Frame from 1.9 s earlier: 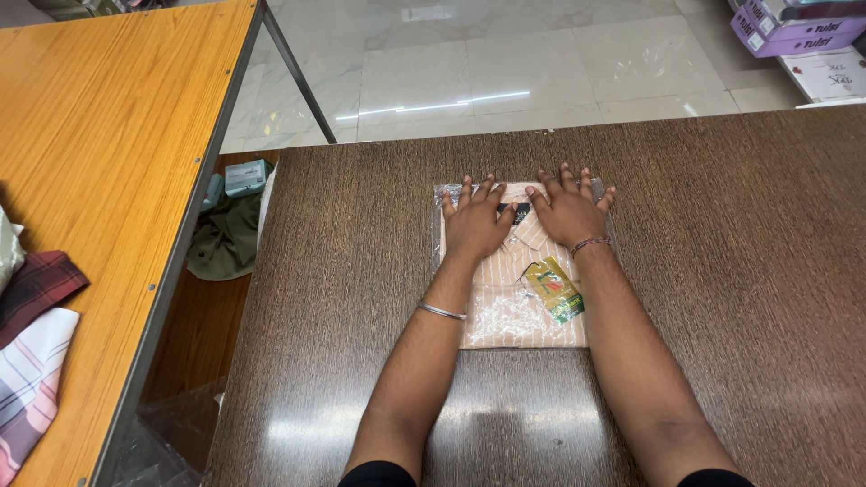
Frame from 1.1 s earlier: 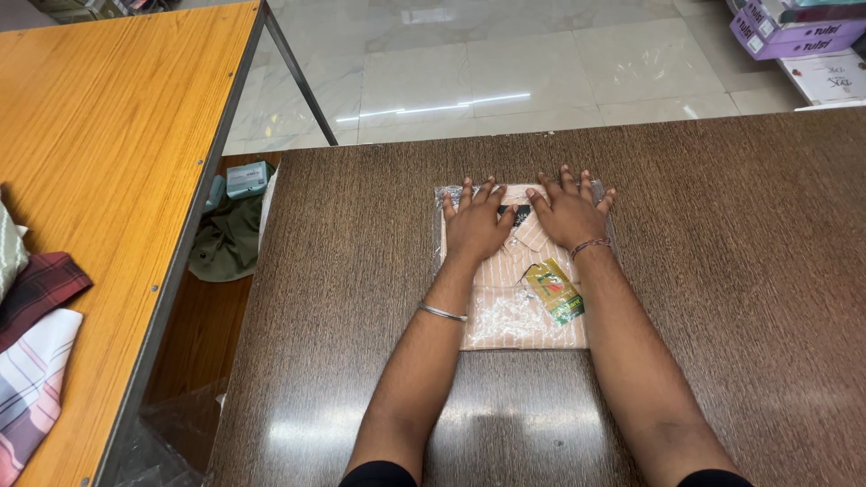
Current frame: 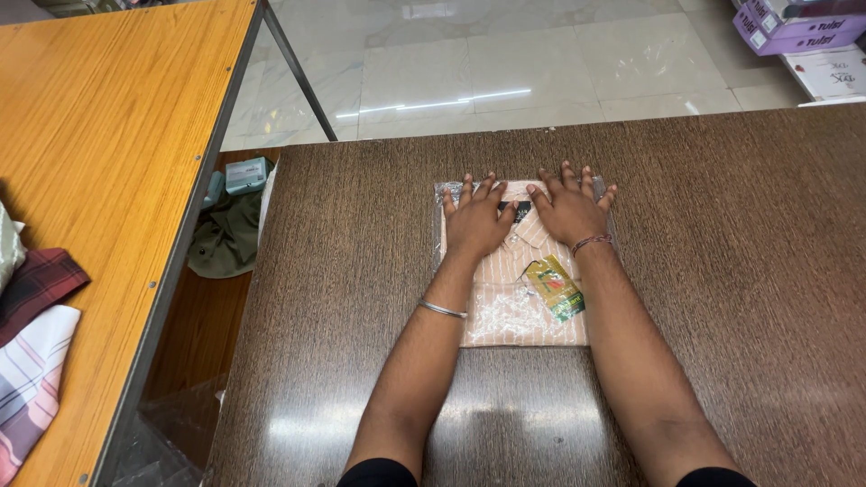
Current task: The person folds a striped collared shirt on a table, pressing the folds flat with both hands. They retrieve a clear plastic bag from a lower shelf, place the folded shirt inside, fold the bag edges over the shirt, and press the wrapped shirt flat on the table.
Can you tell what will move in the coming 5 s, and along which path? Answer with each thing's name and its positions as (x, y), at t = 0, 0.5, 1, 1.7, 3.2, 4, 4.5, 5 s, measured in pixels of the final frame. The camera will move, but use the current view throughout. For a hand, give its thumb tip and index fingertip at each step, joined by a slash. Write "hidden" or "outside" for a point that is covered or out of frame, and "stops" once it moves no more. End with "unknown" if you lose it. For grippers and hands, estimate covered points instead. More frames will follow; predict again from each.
right hand: (531, 188)/(542, 171) (531, 188)/(541, 172) (531, 188)/(542, 170) (531, 188)/(542, 170) (560, 160)/(580, 129) (511, 200)/(512, 179) (532, 190)/(536, 170) (525, 195)/(521, 174)

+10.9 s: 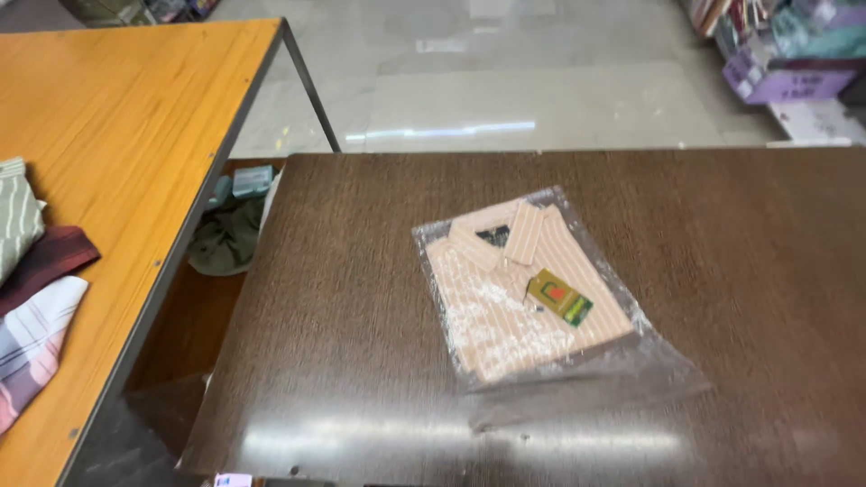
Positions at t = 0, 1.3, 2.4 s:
peach striped shirt in clear plastic bag: (528, 291) (497, 268) (503, 256)
left hand: (420, 473)/(427, 448) (456, 371)/(438, 331) (430, 348)/(423, 324)
right hand: outside/(740, 475) (522, 369)/(511, 316) (470, 308)/(473, 269)

